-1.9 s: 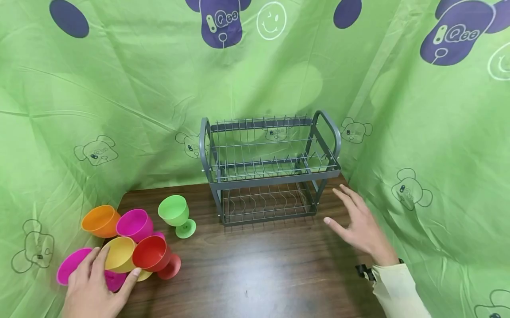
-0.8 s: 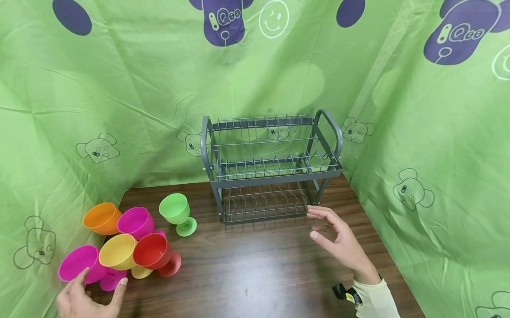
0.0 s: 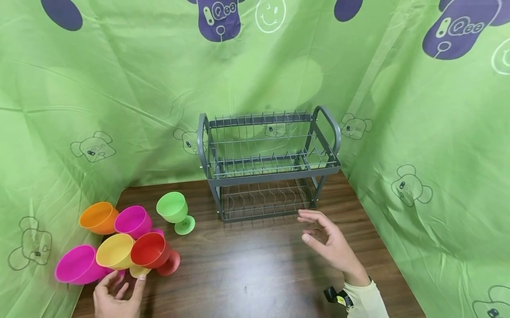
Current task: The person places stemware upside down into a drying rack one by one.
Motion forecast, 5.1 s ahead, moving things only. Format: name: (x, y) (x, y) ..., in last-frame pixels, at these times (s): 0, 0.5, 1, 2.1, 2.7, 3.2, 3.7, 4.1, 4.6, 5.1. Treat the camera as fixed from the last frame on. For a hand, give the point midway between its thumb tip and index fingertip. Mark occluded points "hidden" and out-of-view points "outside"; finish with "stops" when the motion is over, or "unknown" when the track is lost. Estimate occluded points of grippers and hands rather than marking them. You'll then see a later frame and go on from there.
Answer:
red plastic goblet: (154, 253) (154, 253) (154, 251) (159, 250) (188, 251) (213, 254) (230, 260) (236, 260) (244, 261) (244, 261)
left hand: (126, 274) (137, 266) (148, 257) (153, 254) (181, 257) (207, 257) (233, 262) (240, 262) (246, 264) (246, 263)
right hand: (302, 227) (300, 229) (290, 233) (288, 233) (280, 232) (269, 239) (259, 248) (251, 251) (249, 257) (249, 256)

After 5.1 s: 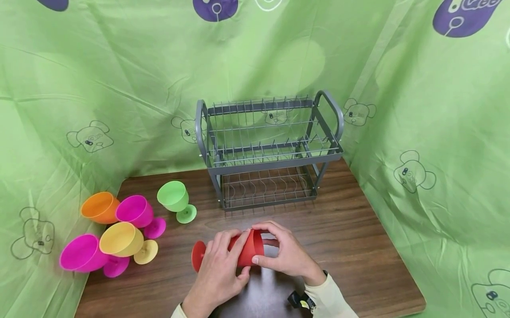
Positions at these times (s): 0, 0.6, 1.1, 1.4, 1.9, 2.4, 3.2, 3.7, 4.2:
red plastic goblet: (245, 250) (243, 238) (241, 228) (240, 226) (236, 230) (235, 230) (225, 217) (231, 195) (234, 156)
left hand: (247, 252) (242, 246) (223, 244) (225, 236) (228, 230) (227, 230) (218, 217) (224, 194) (228, 151)
right hand: (250, 245) (257, 235) (264, 227) (263, 228) (258, 231) (258, 231) (290, 206) (334, 176) (339, 143)

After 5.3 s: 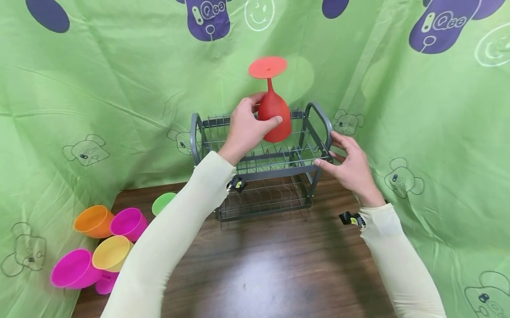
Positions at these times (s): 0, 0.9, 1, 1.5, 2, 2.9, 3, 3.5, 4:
red plastic goblet: (273, 110) (300, 124) stops
left hand: (273, 103) (300, 120) (300, 120) (300, 119) (297, 120) (279, 128) (276, 132) (230, 179) (153, 208)

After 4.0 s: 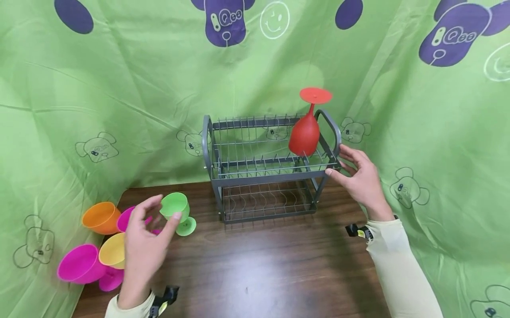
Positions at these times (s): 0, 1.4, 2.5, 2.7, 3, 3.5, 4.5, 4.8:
yellow plastic goblet: (115, 252) (115, 252) (130, 252) (133, 253) (143, 251) (184, 243) (243, 255) (248, 256)
left hand: (167, 206) (112, 267) (120, 257) (122, 259) (132, 257) (172, 251) (239, 259) (242, 262)
right hand: (334, 158) (319, 220) (294, 237) (292, 237) (289, 235) (281, 234) (252, 256) (250, 257)

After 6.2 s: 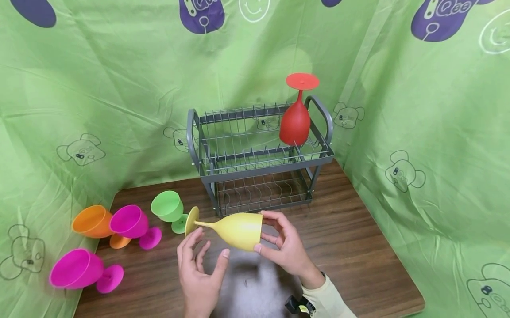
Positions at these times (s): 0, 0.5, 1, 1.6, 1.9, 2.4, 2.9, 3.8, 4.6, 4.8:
yellow plastic goblet: (234, 230) (236, 227) (236, 229) (232, 227) (225, 222) (216, 201) (221, 160) (258, 112) (264, 122) (263, 123)
left hand: (213, 242) (219, 235) (231, 234) (228, 232) (221, 228) (209, 205) (214, 163) (255, 112) (260, 121) (258, 121)
right hand: (257, 232) (260, 229) (260, 231) (259, 228) (271, 214) (311, 169) (319, 144) stops

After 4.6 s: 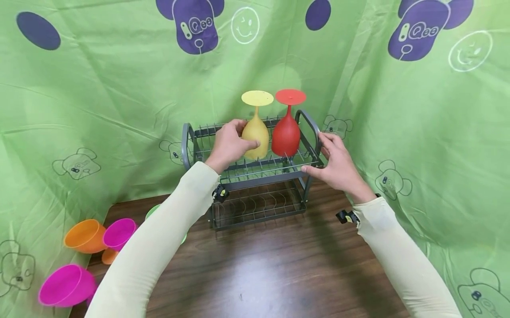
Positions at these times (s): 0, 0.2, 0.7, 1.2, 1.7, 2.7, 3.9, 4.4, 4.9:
left hand: (252, 132) (250, 133) (251, 134) (247, 132) (225, 135) (170, 193) (80, 272) (45, 298) (58, 293)

